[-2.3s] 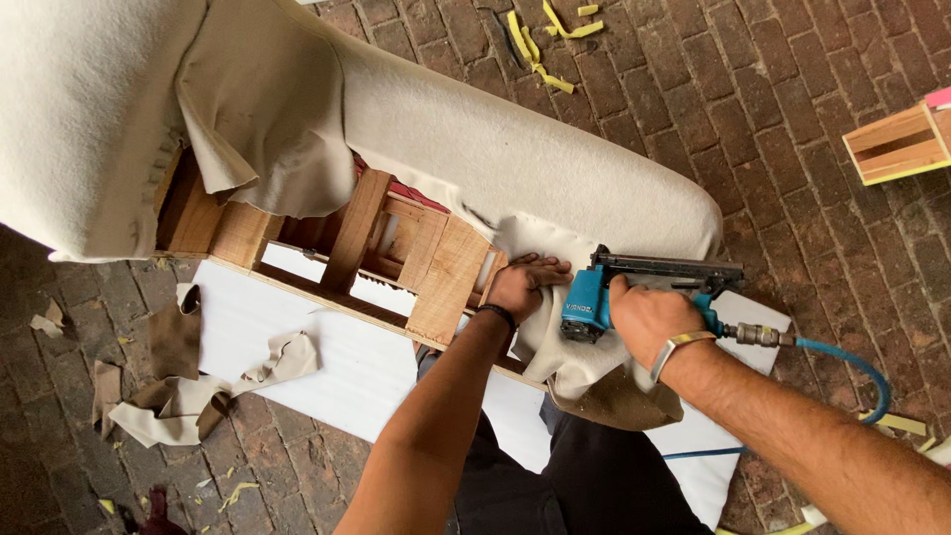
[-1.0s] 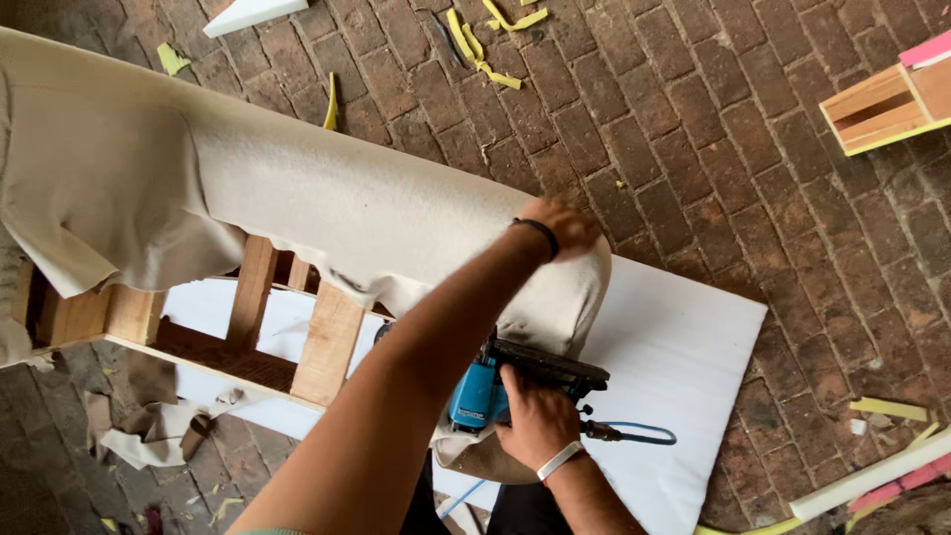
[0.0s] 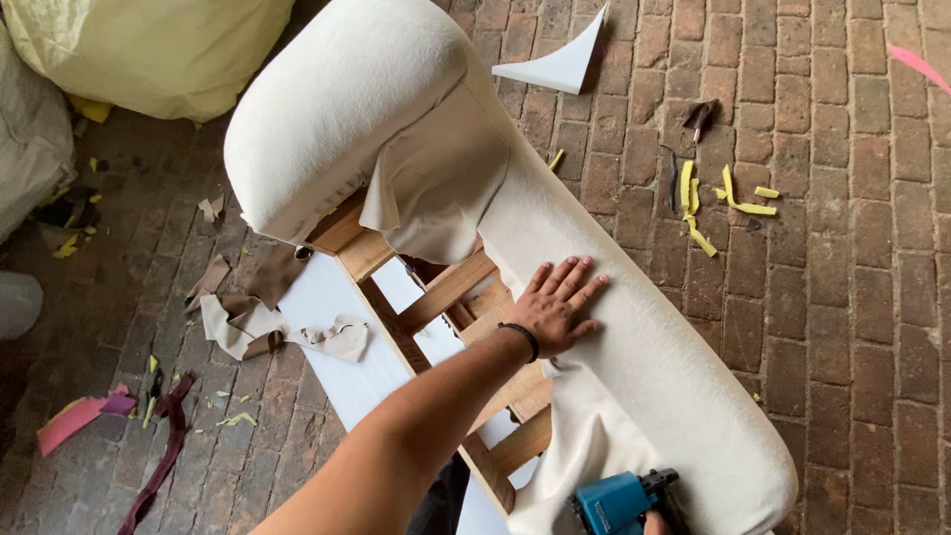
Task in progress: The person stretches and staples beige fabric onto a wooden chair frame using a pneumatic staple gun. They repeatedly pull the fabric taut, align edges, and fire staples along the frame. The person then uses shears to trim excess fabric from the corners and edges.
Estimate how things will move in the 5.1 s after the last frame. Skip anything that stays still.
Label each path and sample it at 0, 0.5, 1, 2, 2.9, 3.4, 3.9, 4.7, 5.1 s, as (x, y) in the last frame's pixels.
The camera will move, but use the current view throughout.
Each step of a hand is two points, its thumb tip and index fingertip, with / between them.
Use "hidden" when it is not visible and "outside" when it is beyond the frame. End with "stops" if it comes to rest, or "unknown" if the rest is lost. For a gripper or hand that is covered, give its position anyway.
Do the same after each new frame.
blue pneumatic staple gun: (627, 502) (641, 519) (640, 517) outside outside outside outside outside outside
left hand: (599, 325)/(605, 275) (596, 344)/(605, 286) (566, 391)/(600, 343) (529, 534)/(537, 503) outside outside outside outside outside
right hand: (595, 488)/(649, 449) outside/(657, 512) (576, 523)/(642, 496) outside outside outside outside outside outside

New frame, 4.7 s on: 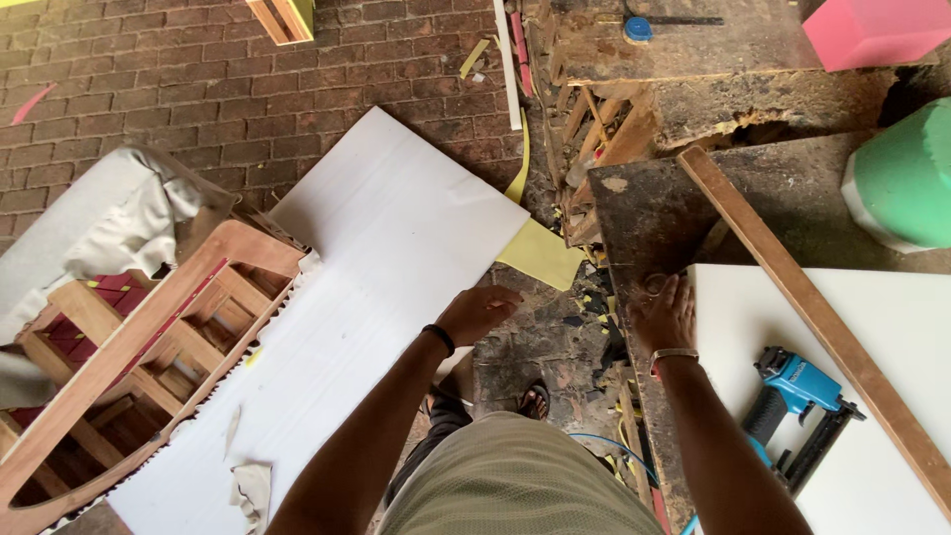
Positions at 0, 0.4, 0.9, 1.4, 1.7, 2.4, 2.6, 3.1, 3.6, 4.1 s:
large metal shears: (676, 270) (673, 274) (583, 264) (500, 255) (383, 164) (232, 124) (208, 133) (222, 134) (259, 141) (298, 143)
beige upholstery fabric: (104, 223) (104, 223) (104, 223) (104, 223) (104, 223) (104, 223) (104, 223) (104, 223) (169, 222) (165, 207)
left hand: (510, 308)/(517, 300) (494, 308)/(502, 299) (450, 312)/(457, 304) (357, 291)/(366, 287) (319, 265)/(328, 263) (284, 219)/(287, 222) (268, 217)/(270, 222) (267, 184)/(275, 220) (261, 198)/(272, 217) (231, 197)/(240, 216)
right hand: (630, 297)/(678, 266) (646, 289)/(689, 270) (653, 268)/(662, 275) (494, 273)/(501, 286) (407, 210)/(421, 217) (285, 148)/(302, 138) (263, 152)/(284, 142) (270, 143)/(284, 135) (301, 137)/(311, 134) (322, 127)/(346, 137)

